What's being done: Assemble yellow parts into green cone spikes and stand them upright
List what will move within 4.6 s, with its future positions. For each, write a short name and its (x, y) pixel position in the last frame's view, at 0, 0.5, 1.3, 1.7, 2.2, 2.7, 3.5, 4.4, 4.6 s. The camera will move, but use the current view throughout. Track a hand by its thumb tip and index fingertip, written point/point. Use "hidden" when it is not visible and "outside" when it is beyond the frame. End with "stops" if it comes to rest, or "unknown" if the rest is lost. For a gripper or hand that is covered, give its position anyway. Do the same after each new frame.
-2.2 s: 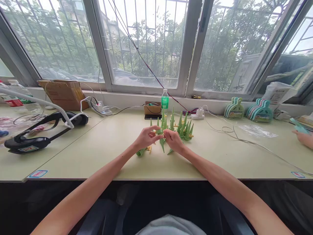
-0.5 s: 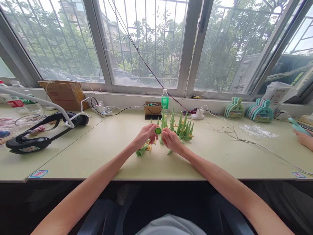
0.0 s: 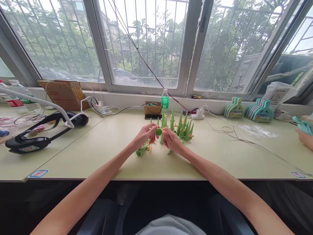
left hand: (159, 126)/(159, 130) (159, 129)/(160, 126) (162, 136)/(161, 129) (161, 131)/(159, 128) (158, 126)/(156, 128) (158, 125)/(156, 131) (160, 127)/(158, 131) (160, 130)/(158, 130) (161, 133)/(158, 131)
right hand: (164, 131)/(161, 135) (164, 131)/(164, 137) (163, 130)/(167, 141) (163, 130)/(166, 139) (162, 131)/(162, 137) (160, 135)/(161, 137) (161, 134)/(161, 136) (163, 131)/(163, 137) (164, 130)/(166, 139)

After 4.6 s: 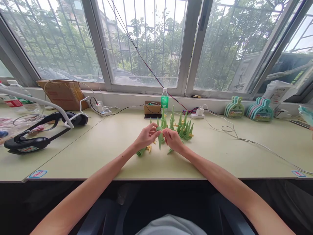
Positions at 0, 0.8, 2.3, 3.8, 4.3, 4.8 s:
green cone spike: (159, 138) (160, 136) (158, 132) (160, 132) (159, 131) (157, 132)
left hand: (161, 132)/(158, 131) (162, 135)/(159, 131) (157, 125)/(158, 135) (162, 135)/(161, 129) (154, 123)/(157, 124) (157, 124)/(160, 130)

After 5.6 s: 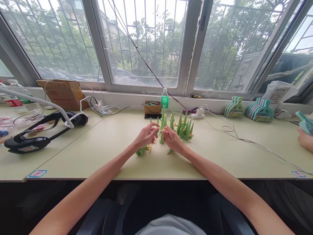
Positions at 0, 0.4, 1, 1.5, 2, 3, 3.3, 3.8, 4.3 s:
left hand: (160, 129)/(160, 129) (161, 131)/(159, 126) (163, 135)/(159, 124) (163, 136)/(160, 125) (162, 133)/(159, 125) (157, 124)/(160, 130) (157, 124)/(159, 129) (159, 127)/(160, 128) (161, 132)/(160, 126)

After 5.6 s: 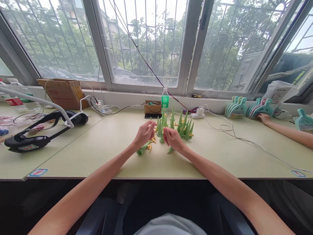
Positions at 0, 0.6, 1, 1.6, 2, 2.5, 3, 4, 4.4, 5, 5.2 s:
green cone spike: (159, 130) (158, 132) (159, 133) (161, 137) (161, 137) (160, 135) (159, 132) (161, 133) stops
left hand: (156, 123)/(157, 127) (160, 127)/(160, 129) (162, 130)/(160, 128) (163, 137)/(159, 129) (165, 139)/(160, 132) (163, 134)/(160, 131) (158, 126)/(157, 125) (160, 129)/(160, 127) (162, 134)/(161, 127) (162, 137)/(163, 128) (162, 137)/(163, 128)

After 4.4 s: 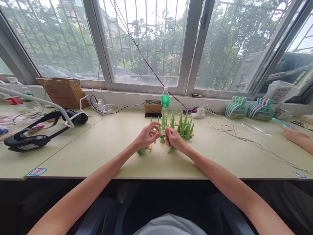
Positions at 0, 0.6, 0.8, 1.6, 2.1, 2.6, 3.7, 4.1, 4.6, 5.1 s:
left hand: (162, 134)/(161, 127) (163, 137)/(163, 127) (163, 137)/(163, 127) (161, 127)/(160, 129) (162, 130)/(160, 126) (163, 135)/(160, 127) (163, 134)/(161, 125) (157, 124)/(158, 125) (161, 128)/(160, 126) (162, 133)/(160, 127)

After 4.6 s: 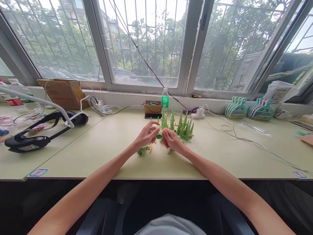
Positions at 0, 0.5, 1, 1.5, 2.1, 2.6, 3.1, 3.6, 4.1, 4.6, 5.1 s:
left hand: (161, 129)/(160, 126) (162, 133)/(160, 127) (163, 138)/(162, 128) (163, 135)/(161, 124) (161, 129)/(160, 127) (162, 133)/(160, 127) (163, 137)/(161, 128) (163, 138)/(161, 128) (159, 127)/(159, 125) (161, 129)/(161, 127) (161, 131)/(159, 127)
right hand: (163, 130)/(165, 138) (163, 130)/(167, 140) (163, 131)/(169, 144) (163, 129)/(169, 141) (165, 129)/(166, 138) (165, 129)/(166, 138) (165, 128)/(170, 139) (164, 130)/(171, 140) (166, 127)/(167, 138) stops

